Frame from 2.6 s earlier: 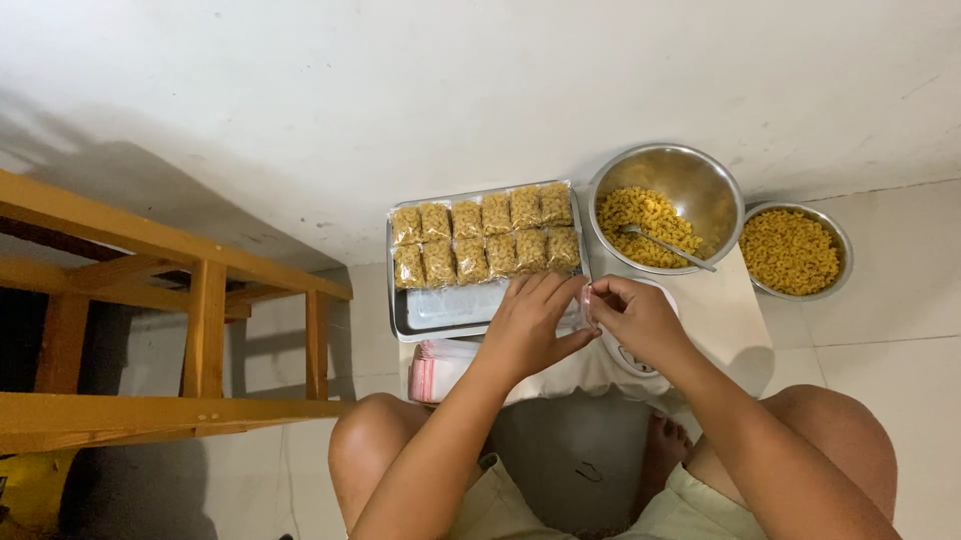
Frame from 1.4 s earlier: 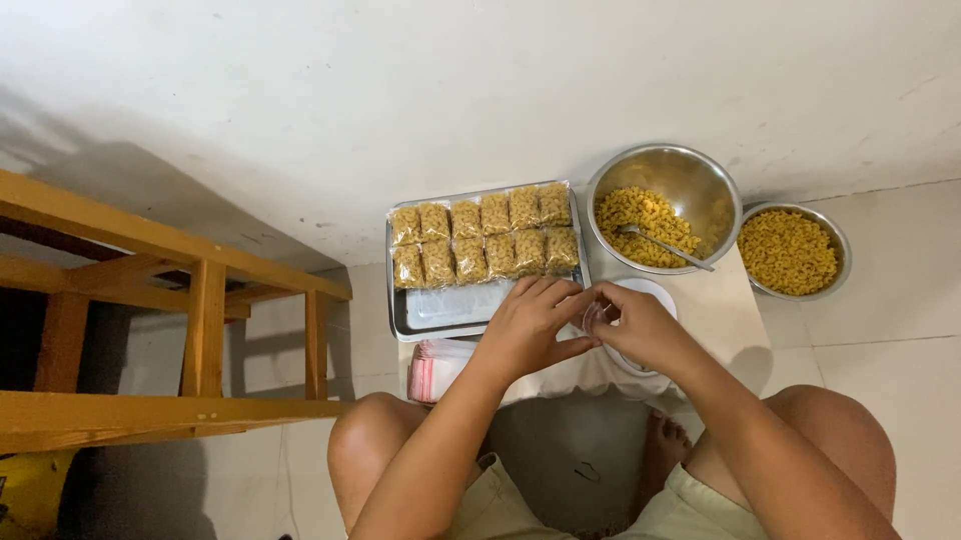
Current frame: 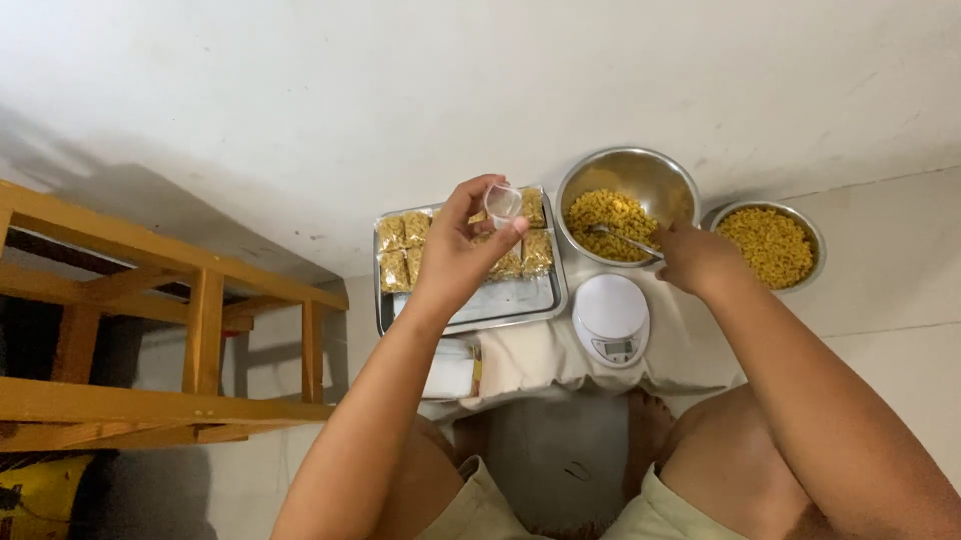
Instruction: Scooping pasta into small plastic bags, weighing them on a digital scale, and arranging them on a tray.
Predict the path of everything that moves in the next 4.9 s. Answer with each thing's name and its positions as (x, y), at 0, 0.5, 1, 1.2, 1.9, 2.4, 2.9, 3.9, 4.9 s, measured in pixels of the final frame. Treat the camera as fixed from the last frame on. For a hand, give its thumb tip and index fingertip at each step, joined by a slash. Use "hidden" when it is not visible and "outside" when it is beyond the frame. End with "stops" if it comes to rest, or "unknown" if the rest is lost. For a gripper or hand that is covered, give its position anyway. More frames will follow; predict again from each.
small clear zip bag: (502, 207) (482, 214) (488, 221) (487, 222) (495, 229) (522, 243) (516, 237) (502, 231) (504, 232)
long metal spoon: (634, 243) (634, 219) (638, 215) (643, 216) (643, 208) (627, 192) (616, 193) (642, 215) (641, 211)
left hand: (525, 226)/(502, 181) (500, 228)/(481, 191) (507, 234)/(488, 198) (507, 235)/(488, 200) (512, 244)/(493, 208) (535, 256)/(525, 227) (529, 251)/(520, 221) (511, 246)/(499, 214) (514, 247)/(501, 215)
right hand: (660, 275)/(657, 241) (656, 222)/(657, 221) (669, 207)/(659, 209) (674, 207)/(666, 210) (689, 196)/(676, 201) (678, 168)/(662, 174) (666, 179)/(647, 180) (681, 202)/(667, 205) (678, 198)/(666, 203)

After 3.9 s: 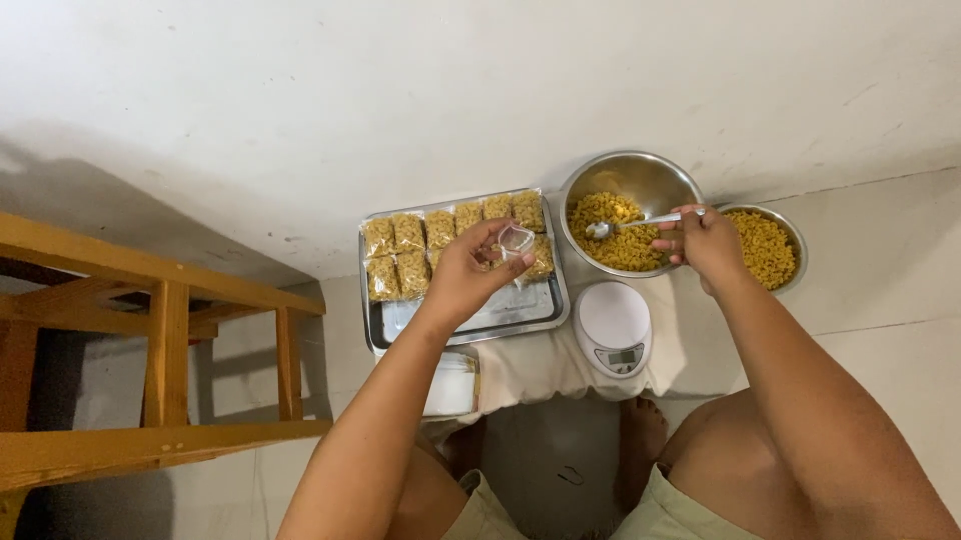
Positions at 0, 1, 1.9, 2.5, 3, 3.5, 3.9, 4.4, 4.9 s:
long metal spoon: (646, 222) (644, 218) (633, 197) (632, 221) (634, 223) (636, 222) (640, 196) (605, 218) (641, 210)
right hand: (690, 211)/(673, 214) (686, 207)/(672, 211) (698, 194)/(673, 195) (665, 210)/(651, 215) (673, 212)/(659, 216) (679, 211)/(663, 215) (696, 188)/(675, 189) (664, 212)/(641, 211) (669, 199)/(662, 204)

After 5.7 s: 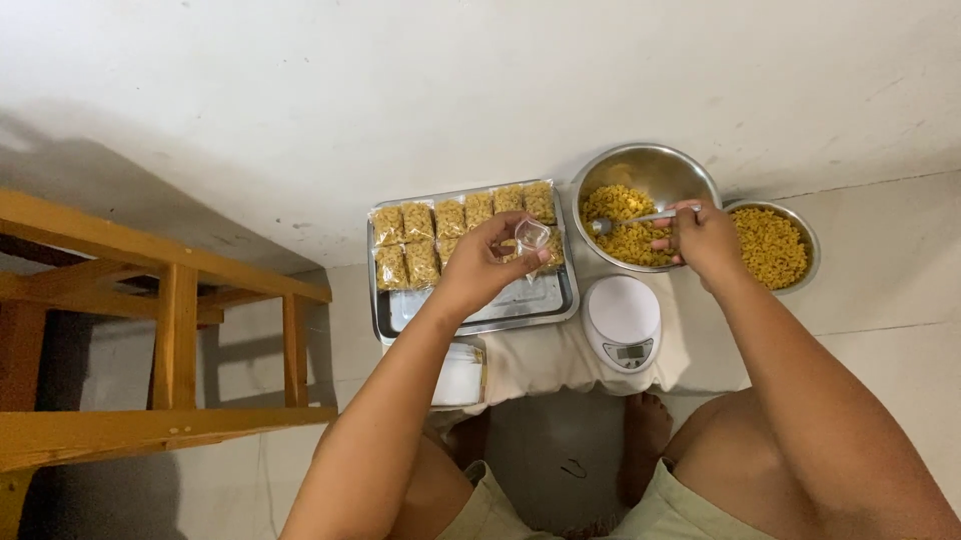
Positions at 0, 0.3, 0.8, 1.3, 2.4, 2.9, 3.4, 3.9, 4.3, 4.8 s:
long metal spoon: (646, 218) (648, 218) (645, 216) (643, 216) (644, 185) (641, 216) (647, 218) (664, 190) (645, 193) (654, 183)
right hand: (683, 209)/(669, 210) (692, 210)/(676, 210) (689, 208)/(673, 208) (686, 208)/(669, 209) (707, 186)/(684, 185) (660, 206)/(654, 209) (687, 208)/(670, 211) (722, 185)/(701, 183) (716, 182)/(694, 184) (709, 177)/(689, 181)

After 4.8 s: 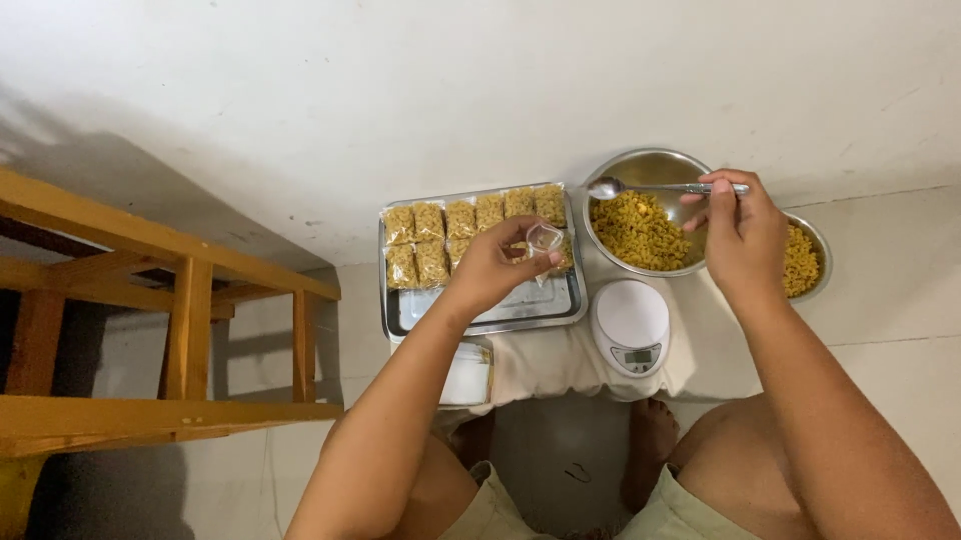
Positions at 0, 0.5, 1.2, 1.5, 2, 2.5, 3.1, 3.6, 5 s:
long metal spoon: (667, 187) (650, 221) (664, 215) (651, 223) (658, 223) (668, 192) (656, 202) (652, 224) (656, 222)
right hand: (722, 182)/(702, 186) (683, 212)/(670, 214) (704, 207)/(688, 213) (684, 214)/(668, 219) (702, 214)/(686, 215) (733, 182)/(709, 184) (720, 204)/(697, 200) (673, 213)/(664, 218) (703, 212)/(686, 215)

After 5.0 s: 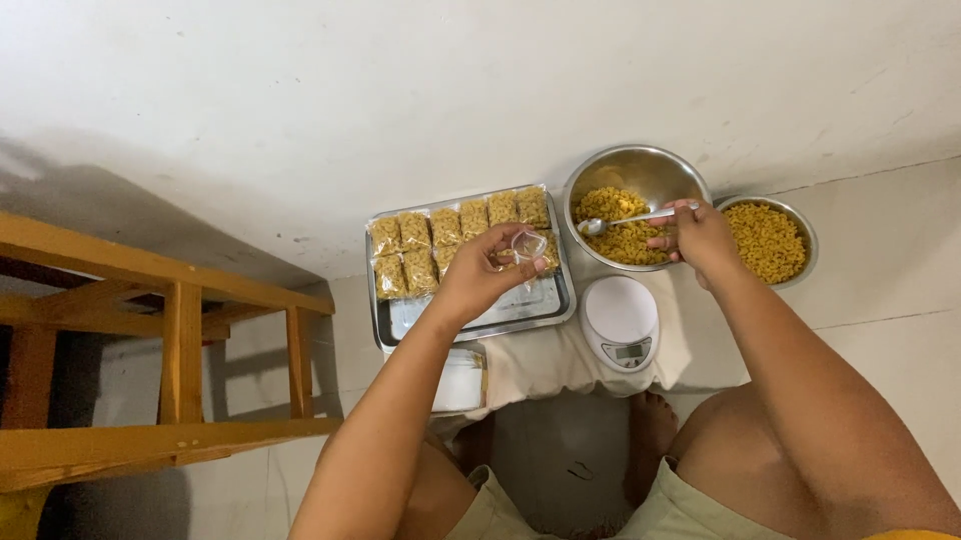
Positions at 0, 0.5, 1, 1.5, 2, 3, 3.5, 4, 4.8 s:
long metal spoon: (638, 218) (637, 218) (635, 219) (651, 192) (622, 213) (645, 220) stops
right hand: (683, 204)/(667, 208) (673, 207)/(659, 211) (675, 209)/(660, 213) (706, 182)/(687, 183) (690, 204)/(668, 205) (684, 205)/(667, 210) (684, 205)/(667, 213) (684, 206)/(668, 214) (676, 208)/(662, 212)

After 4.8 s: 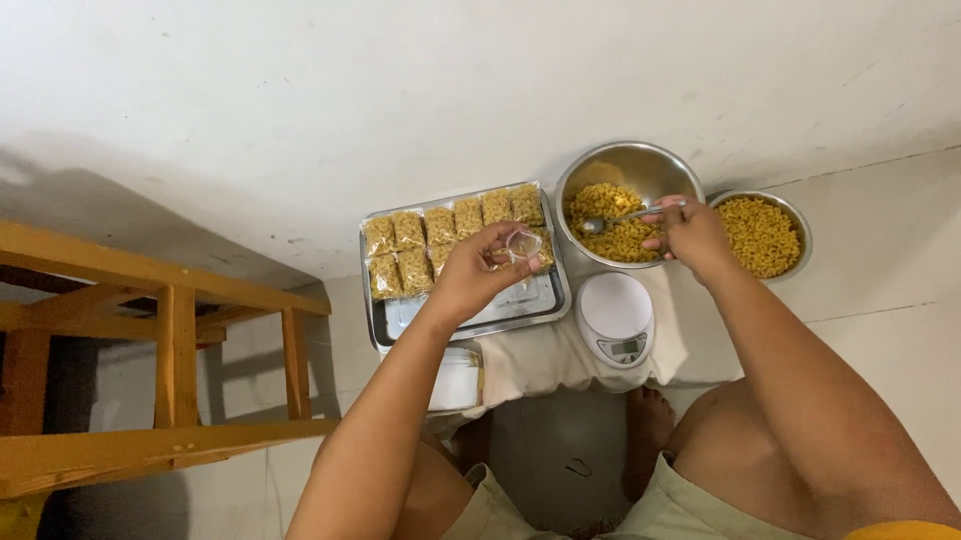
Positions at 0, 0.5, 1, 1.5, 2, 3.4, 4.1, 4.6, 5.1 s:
long metal spoon: (632, 214) (638, 214) (641, 181) (631, 185) (626, 214) (629, 190) (643, 200) (641, 214) (644, 215)
right hand: (670, 203)/(656, 208) (679, 202)/(663, 207) (699, 168)/(678, 171) (689, 179)/(668, 182) (658, 204)/(645, 206) (695, 176)/(670, 178) (668, 187)/(657, 192) (674, 202)/(657, 209) (681, 199)/(667, 208)

